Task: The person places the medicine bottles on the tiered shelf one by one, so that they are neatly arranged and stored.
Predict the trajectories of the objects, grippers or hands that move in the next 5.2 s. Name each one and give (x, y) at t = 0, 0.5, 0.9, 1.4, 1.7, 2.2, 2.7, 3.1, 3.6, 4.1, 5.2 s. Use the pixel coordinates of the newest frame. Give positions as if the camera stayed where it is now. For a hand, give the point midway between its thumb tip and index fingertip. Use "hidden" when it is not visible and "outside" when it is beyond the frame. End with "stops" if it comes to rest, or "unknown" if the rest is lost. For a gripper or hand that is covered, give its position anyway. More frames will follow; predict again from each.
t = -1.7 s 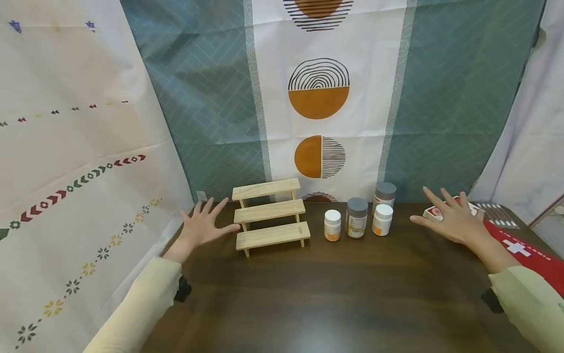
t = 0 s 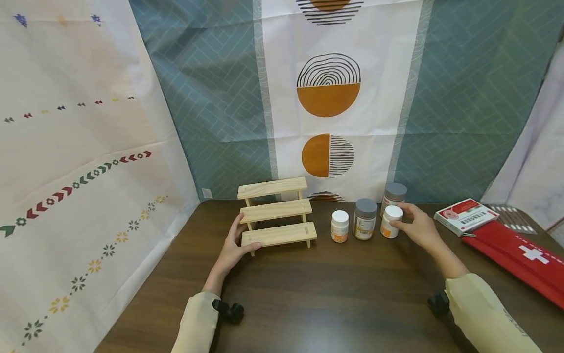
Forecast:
small white pill bottle with orange label: (391, 222) (391, 222) (390, 222) (392, 213) (391, 204) (382, 182) (351, 169) (316, 172) (280, 173) (258, 179) (254, 178)
right hand: (392, 213) (391, 213) (390, 213) (392, 203) (392, 193) (381, 170) (350, 158) (314, 161) (277, 162) (253, 170) (256, 171)

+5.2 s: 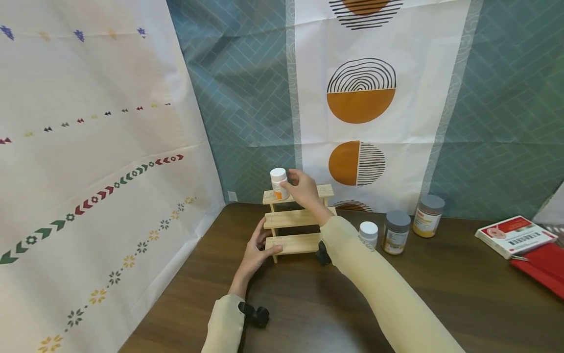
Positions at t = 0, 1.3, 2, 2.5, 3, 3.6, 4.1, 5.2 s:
right hand: (282, 176) (338, 195) (400, 197) (401, 203) (399, 210) (394, 218) stops

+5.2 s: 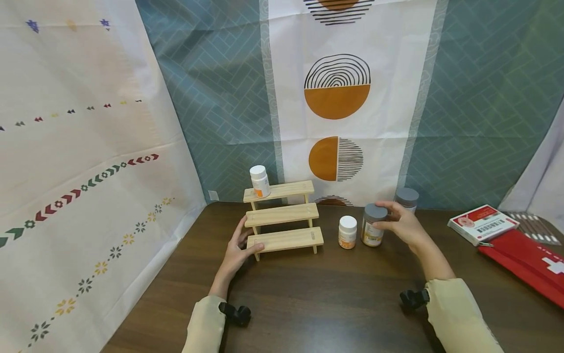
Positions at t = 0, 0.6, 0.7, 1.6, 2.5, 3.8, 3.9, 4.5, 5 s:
clear medicine bottle with gray lid: (374, 226) (375, 224) (375, 224) (378, 214) (348, 183) (291, 174) stops
right hand: (372, 213) (373, 212) (374, 211) (378, 203) (346, 172) (285, 161) stops

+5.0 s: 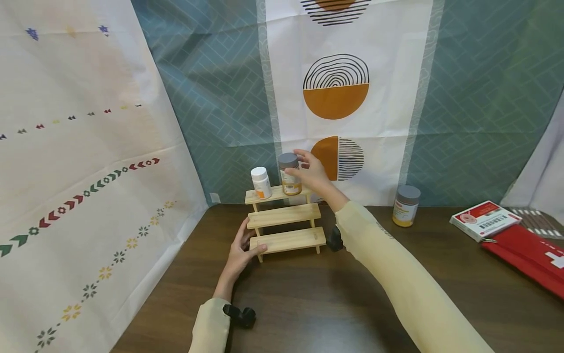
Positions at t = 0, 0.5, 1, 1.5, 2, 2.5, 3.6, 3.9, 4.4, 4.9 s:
right hand: (288, 159) (305, 165) (325, 180) (355, 185) (376, 184) (399, 180) (408, 191) (407, 194) stops

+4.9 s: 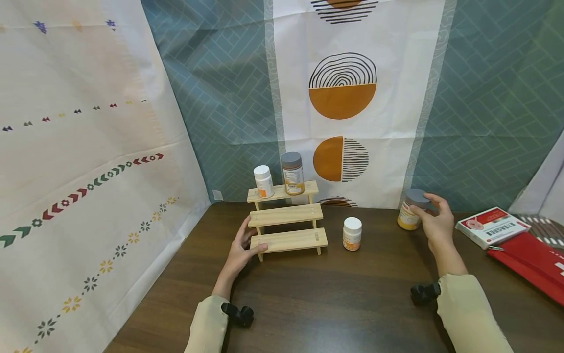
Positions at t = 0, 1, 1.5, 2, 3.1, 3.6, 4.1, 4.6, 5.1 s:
gray-lidded medicine bottle with yellow label: (412, 210) (409, 201) (394, 195) (374, 190) (309, 192) (283, 195) (271, 202) (268, 202) (267, 202)
right hand: (416, 198) (416, 191) (400, 187) (379, 183) (311, 185) (285, 188) (270, 194) (263, 192) (262, 191)

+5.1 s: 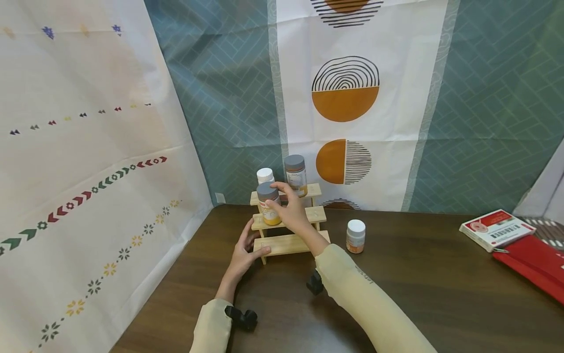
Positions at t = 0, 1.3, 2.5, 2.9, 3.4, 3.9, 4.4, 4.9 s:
small white pill bottle with orange label: (355, 236) (355, 236) (355, 236) (355, 235) (357, 235) (355, 234) (356, 227) (337, 206)
right hand: (266, 193) (309, 205) (351, 216) (348, 221) (347, 226) (347, 224) (350, 216) (332, 196)

